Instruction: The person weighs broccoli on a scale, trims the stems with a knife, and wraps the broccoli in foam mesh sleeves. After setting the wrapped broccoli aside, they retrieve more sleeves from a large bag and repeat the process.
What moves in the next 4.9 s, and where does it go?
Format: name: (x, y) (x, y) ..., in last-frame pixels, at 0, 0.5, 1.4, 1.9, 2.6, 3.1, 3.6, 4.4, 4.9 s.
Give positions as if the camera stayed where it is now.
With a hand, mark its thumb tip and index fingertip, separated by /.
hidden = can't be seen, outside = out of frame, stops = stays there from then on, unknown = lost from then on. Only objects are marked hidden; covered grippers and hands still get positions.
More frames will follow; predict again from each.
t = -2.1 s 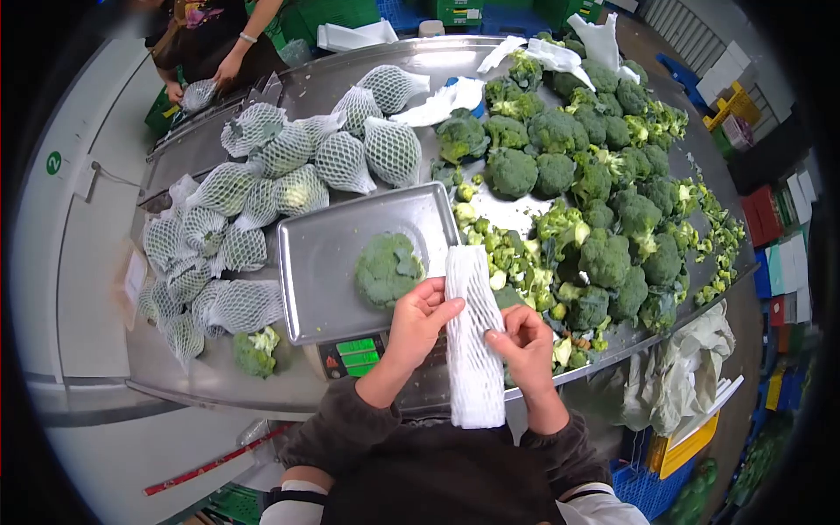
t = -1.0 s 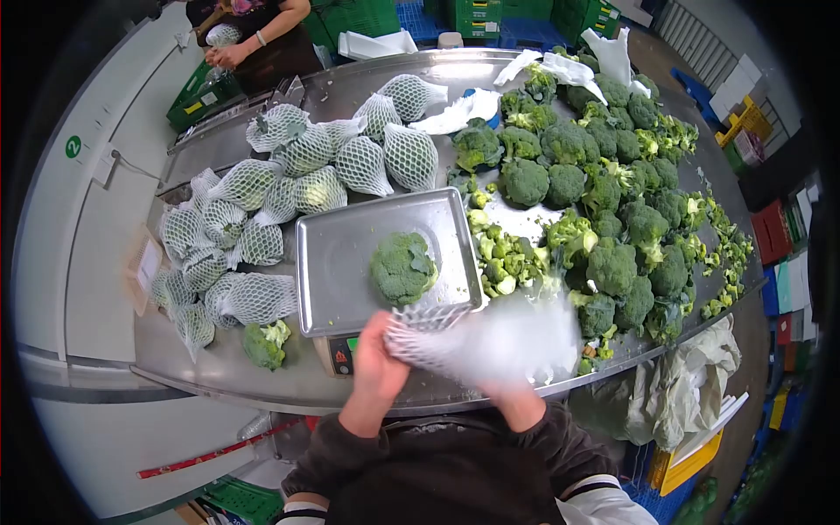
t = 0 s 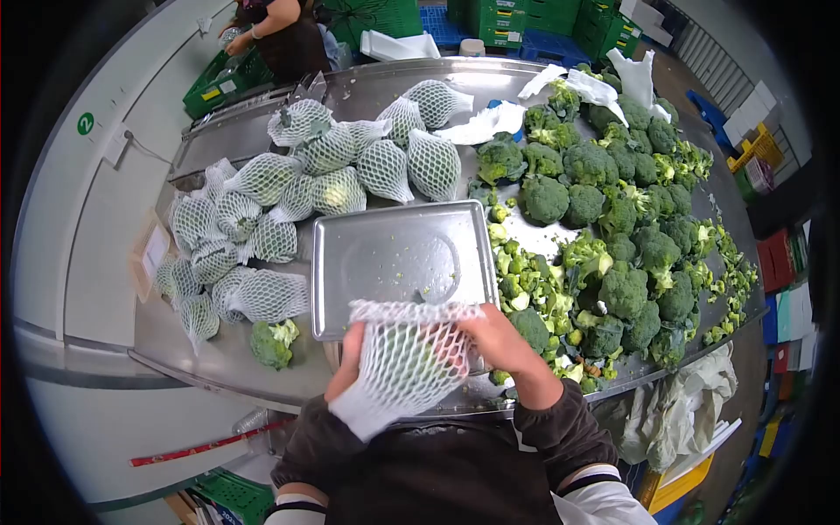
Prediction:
white foam mesh sleeve: (404, 361) (364, 350) (229, 94) stops
broccoli head: (409, 352) (358, 336) (221, 105) (228, 97) stops
leafy broccoli head: (500, 160) (500, 160) (500, 160) (498, 160) (404, 258) (391, 265) stops
white foam mesh sleeve: hidden hidden hidden hidden hidden (464, 129) (474, 247) (452, 395) (436, 397)
left hand: (361, 313)/(409, 313) (332, 305)/(359, 300) (195, 140)/(193, 140) (197, 139)/(191, 139) (369, 264)/(351, 218) (384, 270)/(366, 227) (461, 277)/(445, 234) (470, 345)/(470, 315) (446, 346)/(447, 334)
right hand: (457, 318)/(436, 319) (429, 308)/(407, 306) (493, 180)/(496, 170) (494, 167)/(513, 135) (428, 259)/(404, 219) (491, 166)/(481, 151) (485, 268)/(499, 223) (475, 336)/(472, 320) (452, 338)/(450, 321)

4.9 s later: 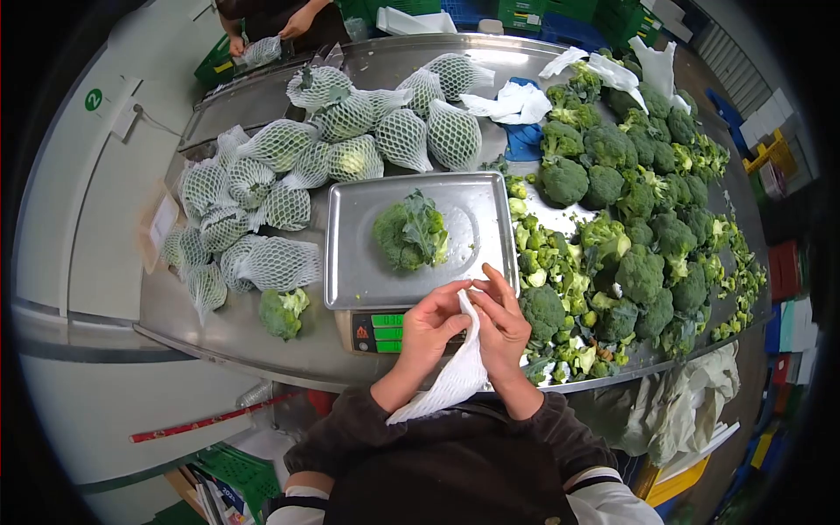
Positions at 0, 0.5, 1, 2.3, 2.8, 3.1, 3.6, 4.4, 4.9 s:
leafy broccoli head: (411, 232) (411, 232) (411, 232) (383, 315) (335, 200) (230, 116) (236, 86) stops
white foam mesh sleeve: (453, 370) (462, 377) (417, 362) (383, 320) (330, 194) (234, 110) (236, 86) stops
broccoli head: (562, 181) (562, 181) (562, 181) (562, 181) (562, 181) (562, 181) (562, 181) (474, 236) (407, 237)
left hand: (466, 317)/(467, 304) (457, 316)/(454, 303) (395, 322)/(420, 332) (324, 275)/(358, 265) (312, 246)/(280, 205) (224, 135)/(224, 126) (225, 94)/(213, 99) (450, 222)/(458, 211) (408, 269)/(391, 199)
right hand: (472, 309)/(471, 291) (484, 297)/(482, 280) (460, 304)/(437, 304) (428, 284)/(414, 289) (358, 215)/(364, 185) (337, 195)/(346, 162) (519, 198)/(526, 187) (470, 252)/(529, 208) (547, 245)/(554, 224)

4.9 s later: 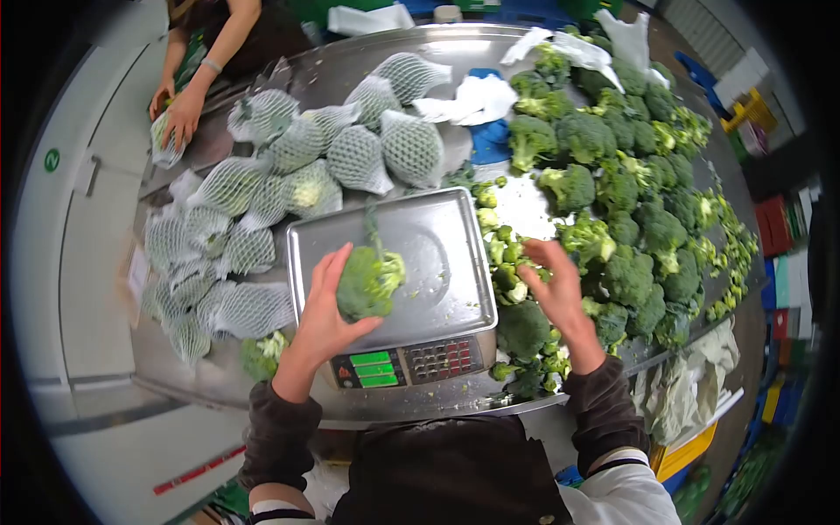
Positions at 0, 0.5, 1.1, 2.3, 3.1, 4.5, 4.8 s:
broccoli head: (369, 282) (372, 289) (375, 281) (504, 361) (510, 365) (546, 323) (531, 299)
wooden-handled knife: hidden hidden (594, 361) (586, 353) (530, 378) (595, 345) (609, 347)
left hand: (373, 319)/(344, 248) (309, 321)/(254, 261) (379, 282)/(348, 242) (475, 350)/(489, 327) (489, 369)/(490, 329) (518, 356)/(534, 297) (520, 314)/(513, 253)
right hand: (523, 269)/(529, 245) (549, 277)/(554, 256) (607, 370)/(608, 364) (586, 396)/(580, 370) (540, 401)/(550, 393) (591, 354)/(592, 358) (606, 354)/(608, 354)

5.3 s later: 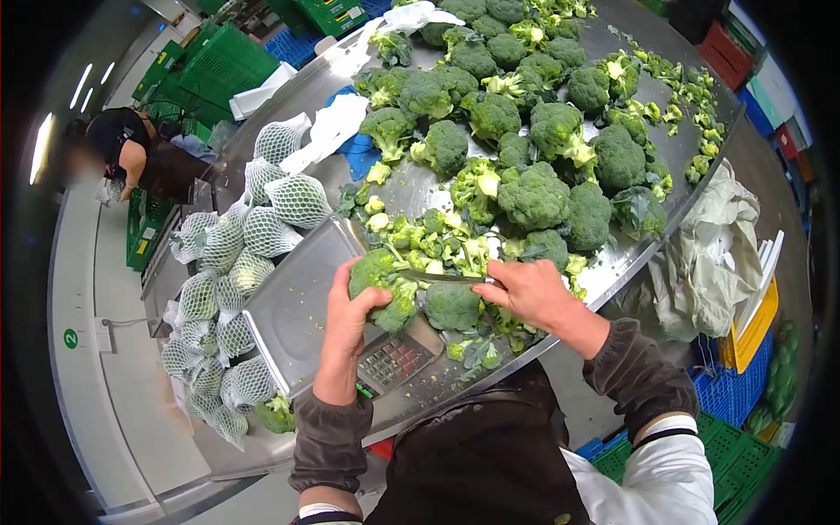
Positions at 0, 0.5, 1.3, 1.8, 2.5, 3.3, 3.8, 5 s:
broccoli head: (383, 287) (382, 292) (329, 325) (298, 341) (294, 325) stops
broccoli head: (451, 303) (451, 303) (442, 308) (349, 304) (315, 307) (312, 296) stops
white foam mesh sleeve: hidden hidden hidden hidden (269, 160) (284, 147) (334, 282) (363, 406)
white foam mesh sleeve: (331, 129) (331, 129) (331, 129) (331, 129) (331, 129) (320, 140) (367, 202) (366, 171)
left hand: (378, 297)/(369, 260) (388, 313)/(369, 260) (321, 342)/(304, 304) (304, 361)/(276, 325) (297, 343)/(265, 312) (265, 336)/(243, 318) (350, 269)/(336, 236) (382, 336)/(381, 310)
right hand: (483, 285)/(507, 278) (482, 304)/(506, 298) (458, 327)/(437, 284) (352, 314)/(351, 269) (334, 338)/(326, 281) (325, 165)/(315, 155) (372, 212)/(375, 197) (373, 335)/(365, 321)

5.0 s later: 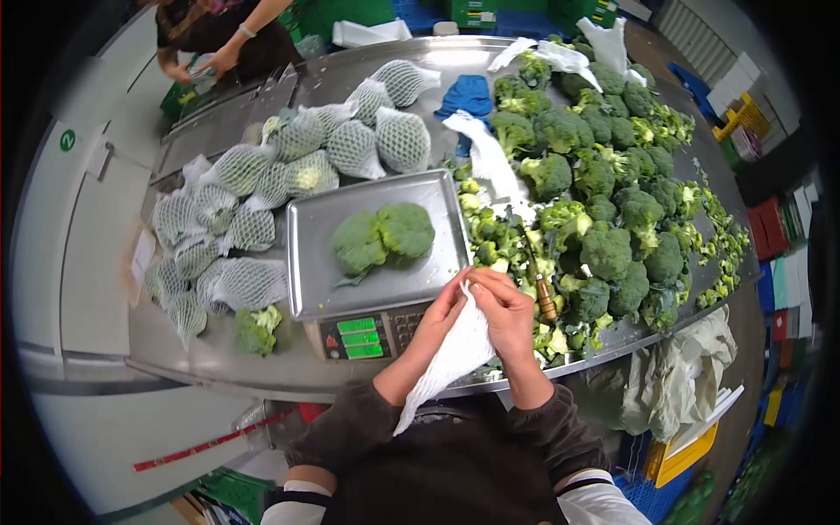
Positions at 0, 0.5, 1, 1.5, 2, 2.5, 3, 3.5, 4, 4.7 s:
broccoli head: (360, 243) (360, 243) (360, 243) (360, 243) (360, 243) (360, 243) (360, 243) (361, 269) (360, 241) (336, 237)
broccoli head: (406, 230) (406, 230) (406, 230) (406, 230) (406, 230) (406, 230) (406, 230) (406, 259) (402, 220) (369, 211)
white foam mesh sleeve: (450, 354) (436, 385) (435, 371) (456, 368) (400, 360) (429, 320) (395, 297) (384, 252) (383, 234) (353, 225)
left hand: (463, 299)/(467, 275) (438, 313)/(444, 296) (445, 307)/(444, 288) (418, 298)/(418, 299) (422, 304)/(425, 291) (358, 279)/(373, 281) (352, 305)/(348, 291) (327, 243)/(345, 239) (349, 275)/(370, 265) (334, 248)/(321, 223)
right hand: (475, 291)/(472, 275) (456, 305)/(458, 294) (456, 290)/(457, 279) (455, 291)/(458, 269) (432, 302)/(434, 295) (439, 320)/(415, 318) (444, 281)/(434, 266) (422, 204)/(421, 217) (438, 250)/(417, 253) (398, 215)/(404, 196)

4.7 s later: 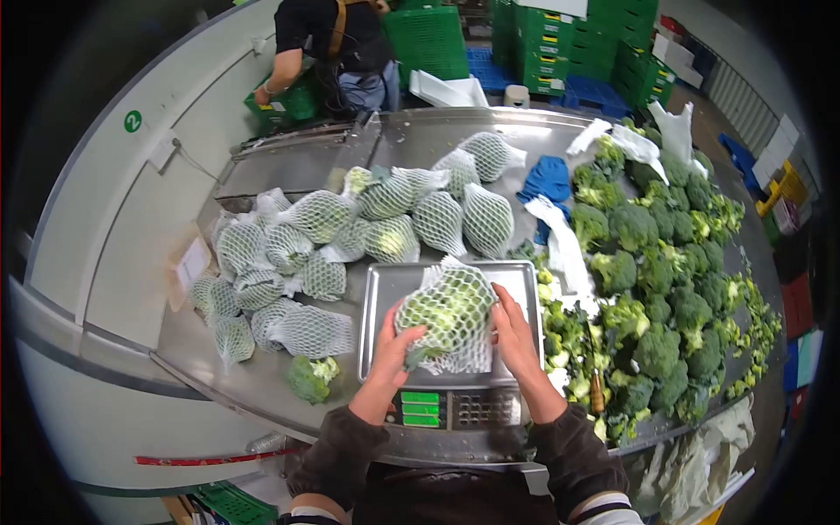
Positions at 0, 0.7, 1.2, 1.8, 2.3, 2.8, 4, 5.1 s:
broccoli head: (427, 319) (278, 149) (271, 156) stops
broccoli head: (462, 299) (292, 142) (285, 145) stops
white foam mesh sleeve: (448, 312) (284, 146) (276, 153) stops
white foam mesh sleeve: (562, 243) (562, 243) (562, 243) (562, 243) (562, 243) (562, 243) (562, 243) (599, 275)
white foam mesh sleeve: hidden hidden hidden hidden hidden hidden (568, 255) (501, 357)
large broccoli head: (658, 350) (658, 350) (658, 350) (588, 362) (346, 342) (326, 351) (484, 321) (501, 309)
left hand: (421, 328)/(408, 298) (280, 170)/(271, 152) (253, 173)/(248, 168) (555, 403)/(547, 355) (296, 347)/(328, 315) (273, 349)/(315, 320) (488, 351)/(488, 293) (492, 410)/(500, 391)
right hand: (491, 309)/(495, 288) (483, 333)/(481, 327) (614, 340)/(639, 320) (570, 394)/(607, 361) (498, 339)/(524, 301) (470, 323)/(493, 292) (582, 278)/(598, 264) (589, 325)/(624, 279)

